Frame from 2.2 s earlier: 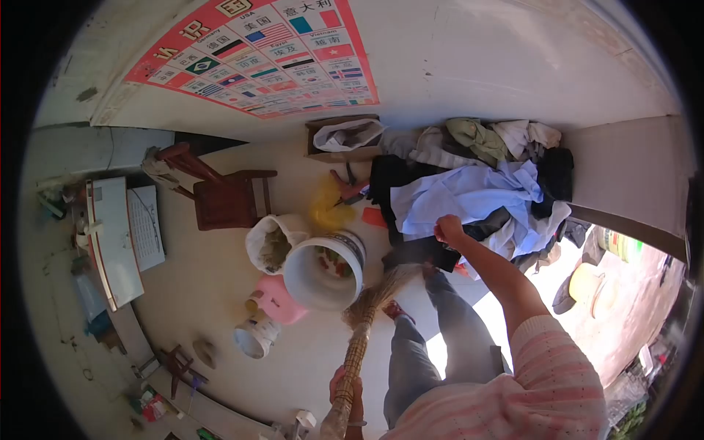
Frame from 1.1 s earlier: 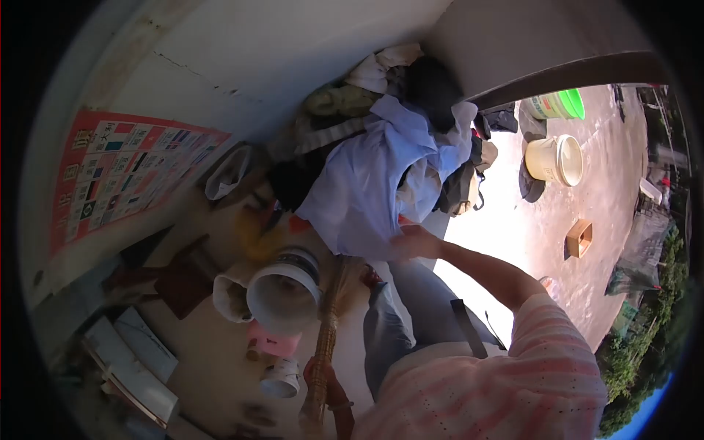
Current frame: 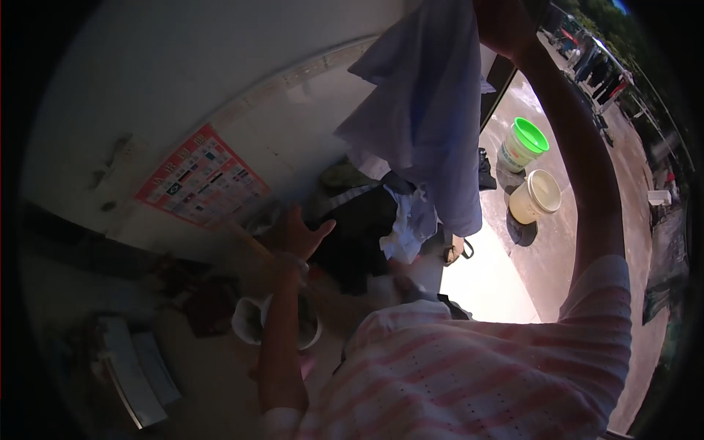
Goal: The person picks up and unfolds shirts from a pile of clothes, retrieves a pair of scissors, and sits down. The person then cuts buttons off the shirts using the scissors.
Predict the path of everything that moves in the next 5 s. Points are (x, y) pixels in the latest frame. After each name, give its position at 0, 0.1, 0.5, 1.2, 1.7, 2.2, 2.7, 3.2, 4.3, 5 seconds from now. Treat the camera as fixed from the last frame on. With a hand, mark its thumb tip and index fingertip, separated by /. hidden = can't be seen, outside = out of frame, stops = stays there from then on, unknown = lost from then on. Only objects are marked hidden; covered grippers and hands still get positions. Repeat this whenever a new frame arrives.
light blue shirt: (424, 115) (428, 105) (417, 103) (363, 96) (310, 118) (238, 159) (375, 196) (389, 210) (334, 244) (319, 266)
left hand: (332, 222)/(295, 197) (354, 211)/(310, 179) (261, 76)/(273, 77) outside unknown
right hand: outside outside outside (459, 4)/outside unknown

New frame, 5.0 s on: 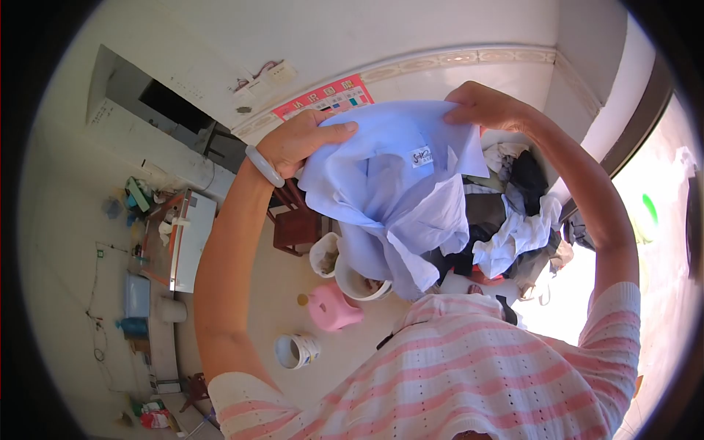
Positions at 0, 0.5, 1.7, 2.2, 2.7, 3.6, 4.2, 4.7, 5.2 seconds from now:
light blue shirt: (396, 192) (395, 181) (393, 152) (364, 144) (365, 122) (345, 109) (430, 119) (387, 119) (378, 125)
left hand: (356, 127)/(361, 130) (343, 127)/(346, 136) (300, 68)/(302, 53) (232, 101)/(230, 104) (221, 44)/(215, 43) (203, 57)/(181, 53) (316, 105)/(326, 117) (245, 47)/(238, 79) (261, 140)/(263, 144)
right hand: (449, 120)/(446, 121) (438, 104)/(438, 109) (425, 117)/(407, 93) (409, 28)/(416, 22) (425, 4)/outside outside outside outside (449, 117)/(445, 106)

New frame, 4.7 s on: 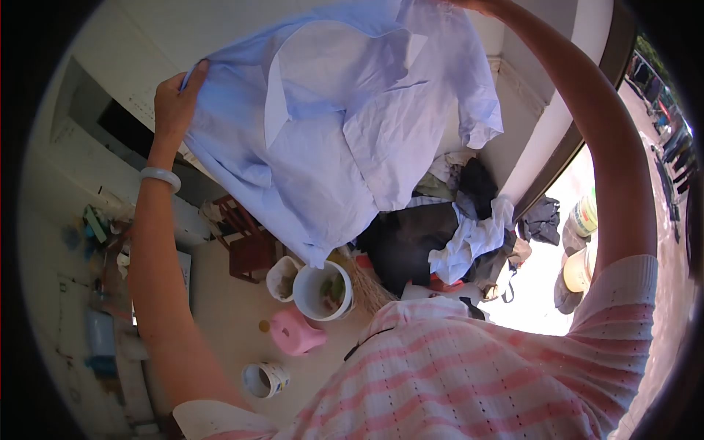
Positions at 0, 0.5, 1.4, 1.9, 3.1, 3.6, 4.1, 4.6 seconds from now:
light blue shirt: (336, 132) (328, 136) (384, 257) (403, 223) (346, 229) (337, 235) (322, 255) (302, 258)
left hand: (207, 63)/(197, 96) (219, 153)/(219, 158) (279, 250)/(266, 258) (348, 284)/(342, 282) (261, 236)/(275, 241) (253, 240)/(267, 240) (266, 232)/(282, 230) (245, 236)/(262, 235)
right hand: outside (394, 125)/(390, 115) (420, 205)/(415, 202) (452, 263)/(452, 265) (418, 165)/(409, 176) (409, 169)/(401, 177) (375, 220)/(355, 191) (337, 204)/(325, 203)

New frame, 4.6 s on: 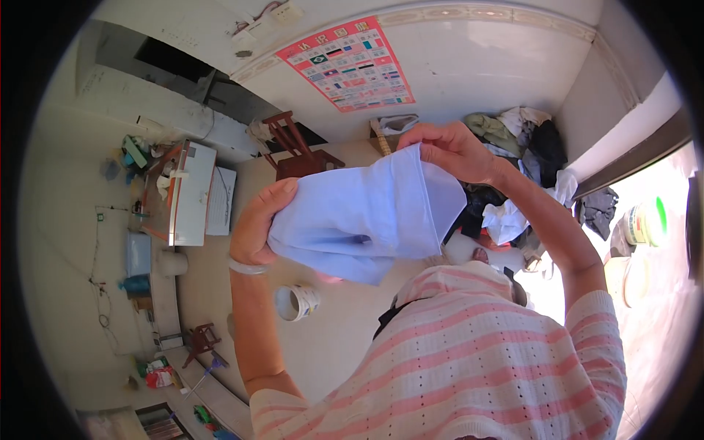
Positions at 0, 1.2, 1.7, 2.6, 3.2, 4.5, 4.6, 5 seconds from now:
light blue shirt: (363, 214) (427, 185) (423, 203) (365, 160) (300, 138) (305, 134) (303, 134) (278, 148)
left hand: (293, 182)/(315, 181) (349, 147)/(360, 156) (384, 218)/(397, 185) (254, 103)/(270, 90) (154, 109)/(168, 100) (153, 106)/(154, 92) (152, 110)/(154, 96) (150, 128)/(151, 117)
right hand: (415, 152)/(400, 149) (429, 107)/(415, 100) (442, 130)/(417, 114) (432, 108)/(407, 87) (373, 51)/(364, 56) (366, 41)/(345, 31) (351, 18)/(350, 8) outside

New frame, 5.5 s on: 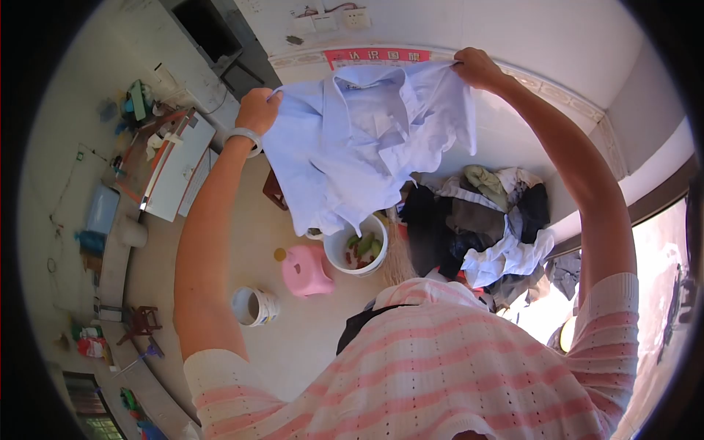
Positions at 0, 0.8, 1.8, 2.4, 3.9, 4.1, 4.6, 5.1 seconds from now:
light blue shirt: (357, 137) (395, 152) (442, 268) (452, 275) (539, 187) (541, 176) (481, 178) (461, 189)
white shirt: (507, 255) (507, 255) (507, 255) (508, 253) (563, 166) (568, 154) (522, 131) (521, 127)
left hand: (281, 95)/(269, 104) (393, 74)/(399, 83) (490, 275)/(489, 281) (486, 304)/(483, 310) (566, 137)/(552, 117) (573, 103)/(561, 97) (506, 27)/(486, 29) (470, 20)/(442, 17)
right hand: (456, 66)/(458, 71) (390, 116)/(387, 96) (492, 287)/(494, 288) (498, 267)/(497, 267) (572, 144)/(558, 126) (590, 124)/(568, 111) (557, 157)/(547, 154) (571, 136)/(559, 134)

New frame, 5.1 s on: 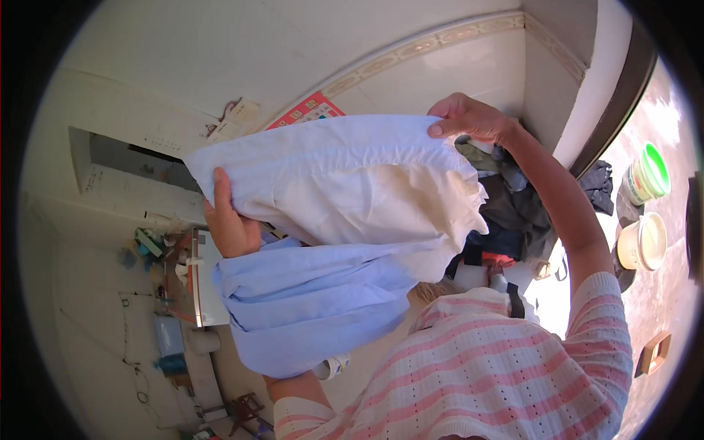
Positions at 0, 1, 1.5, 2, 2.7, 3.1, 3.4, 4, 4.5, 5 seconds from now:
light blue shirt: (308, 302) (343, 310) (348, 311) (343, 312) (383, 280) (413, 289) (395, 321) outside outside outside
white shirt: (352, 187) (391, 205) (394, 210) (405, 226) (490, 224) (486, 187) (406, 184) (295, 433) outside outside
left hand: (217, 172)/(220, 161) (311, 175)/(316, 162) (327, 174)/(311, 151) (319, 174)/(312, 157) (445, 195)/(430, 171) (509, 252)/(507, 226) (463, 252)/(467, 253) outside/(346, 438) outside outside
right hand: (432, 131)/(425, 132) (316, 137)/(318, 140) (348, 172)/(357, 162) (390, 205)/(393, 205) (527, 256)/(526, 260) (506, 233)/(507, 235) (463, 239)/(461, 233) (400, 395)/(378, 391) outside outside

